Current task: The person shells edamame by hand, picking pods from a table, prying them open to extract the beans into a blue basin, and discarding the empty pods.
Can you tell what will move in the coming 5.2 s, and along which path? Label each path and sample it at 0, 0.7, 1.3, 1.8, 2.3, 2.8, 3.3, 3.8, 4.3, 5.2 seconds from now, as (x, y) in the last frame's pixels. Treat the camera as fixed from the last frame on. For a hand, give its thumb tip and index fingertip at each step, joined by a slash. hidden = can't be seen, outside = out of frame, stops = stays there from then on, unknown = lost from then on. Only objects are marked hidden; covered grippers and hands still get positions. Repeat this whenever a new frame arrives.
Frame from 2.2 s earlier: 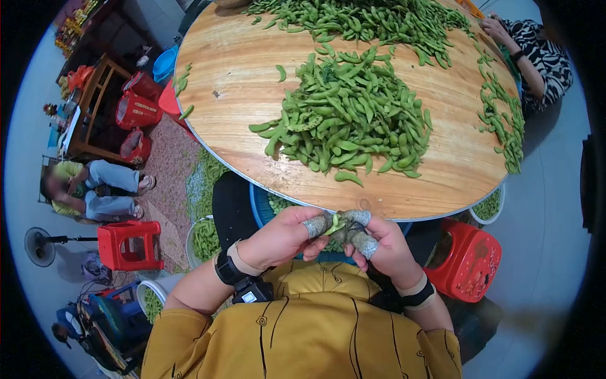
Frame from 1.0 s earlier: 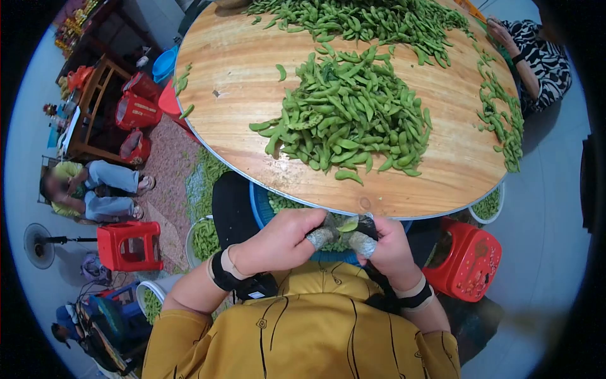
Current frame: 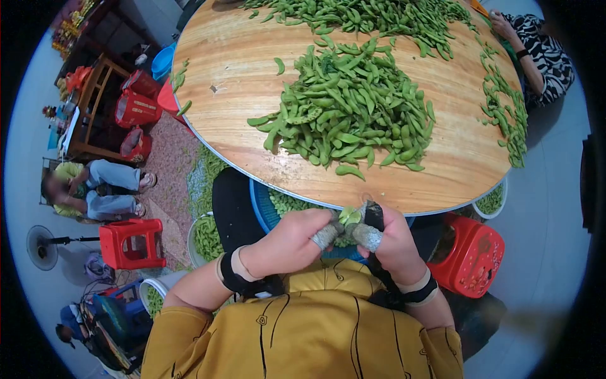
green edamame pod: (348, 217) (342, 258) (239, 225) hidden hidden hidden hidden hidden hidden hidden
green edamame pod: (349, 171) (349, 171) (349, 171) (344, 199) (346, 199) (349, 208) (345, 222) (325, 229) (324, 201) hidden
left hand: (339, 228)/(332, 231) (334, 263)/(328, 267) (232, 238)/(229, 234) (335, 211)/(346, 217) (337, 209)/(348, 209) (336, 209)/(343, 221) (334, 220)/(342, 232) (313, 236)/(311, 247) (324, 209)/(334, 208) (293, 212)/(312, 192)
right hand: (353, 227)/(347, 222) (352, 262)/(352, 255) (337, 229)/(343, 217) (352, 212)/(357, 198) (361, 223)/(352, 189) (357, 229)/(345, 205) (346, 236)/(351, 219) (354, 234)/(357, 222) (334, 222)/(337, 208) (347, 196)/(346, 188)

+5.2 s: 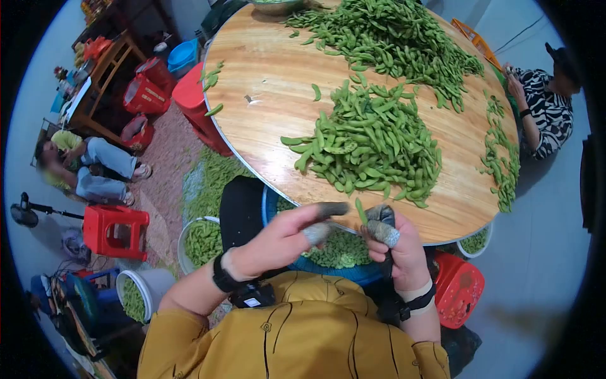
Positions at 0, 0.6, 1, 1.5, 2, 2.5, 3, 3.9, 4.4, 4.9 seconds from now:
green edamame pod: (361, 211) (365, 221) (369, 221) (370, 221) (367, 244) (232, 231) hidden hidden hidden hidden
green edamame pod: (386, 189) (386, 189) (386, 189) (386, 189) (386, 189) (387, 192) (382, 220) (369, 225) (363, 230) (365, 232)
left hand: (328, 230)/(344, 214) (357, 228)/(365, 225) (355, 228)/(361, 225) (360, 228)/(361, 229) (358, 236)/(361, 247) (228, 248)/(228, 238) (383, 231)/(388, 237) (364, 231)/(363, 233) (354, 239)/(353, 227) (355, 238)/(356, 247)
right hand: (374, 222)/(371, 215) (380, 238)/(372, 212) (382, 242)/(371, 212) (381, 239)/(369, 216) (372, 245)/(370, 235) (386, 205)/(396, 192) (386, 237)/(399, 219) (383, 243)/(375, 217) (376, 243)/(363, 225) (375, 245)/(373, 225)

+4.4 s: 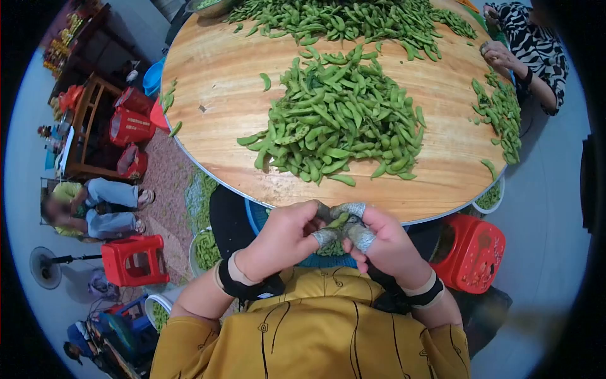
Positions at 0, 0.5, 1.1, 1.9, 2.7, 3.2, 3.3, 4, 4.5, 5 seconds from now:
green edamame pod: (339, 220) (342, 222) (330, 237) (326, 234) hidden hidden hidden hidden hidden hidden
green edamame pod: (343, 179) (343, 179) (343, 179) (343, 179) (314, 233) (319, 212) (322, 212) (337, 221) (336, 242) (217, 254)
left hand: (327, 233)/(324, 220) (326, 233)/(331, 242) (312, 247)/(314, 243) (313, 248)/(320, 239) (274, 258)/(273, 242) (312, 226)/(322, 224) (314, 225)/(325, 222) (327, 230)/(332, 232) (328, 240)/(334, 251) (217, 268)/(207, 259)
right hand: (352, 235)/(334, 216) (352, 237)/(346, 214) (346, 257)/(346, 236) (348, 225)/(349, 211) (320, 247)/(323, 237) (342, 245)/(334, 219) (345, 246)/(340, 213) (349, 238)/(331, 215) (343, 253)/(341, 238) (348, 170)/(344, 157)

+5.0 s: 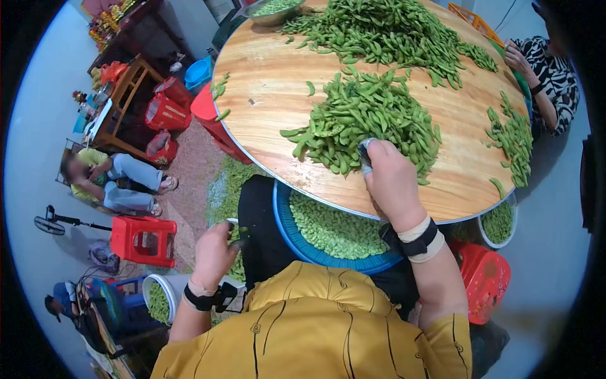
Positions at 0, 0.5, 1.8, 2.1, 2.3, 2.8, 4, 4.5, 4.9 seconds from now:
green edamame pod: hidden (364, 195) (357, 237) (344, 240) (351, 231) (345, 232) (328, 231) (238, 228) hidden
left hand: (236, 243)/(230, 232) (355, 213)/(365, 212) (342, 240)/(349, 235) (331, 233)/(339, 236) (337, 225)/(340, 231) (337, 229)/(337, 238) (321, 228)/(319, 237) (236, 232)/(234, 229) (296, 216)/(297, 207)
right hand: (372, 164)/(370, 151) (377, 207)/(381, 194) (366, 255)/(357, 232) (354, 256)/(346, 230) (359, 244)/(356, 225) (351, 243)/(357, 231) (333, 239)/(338, 229) (353, 209)/(355, 199) (367, 169)/(377, 164)

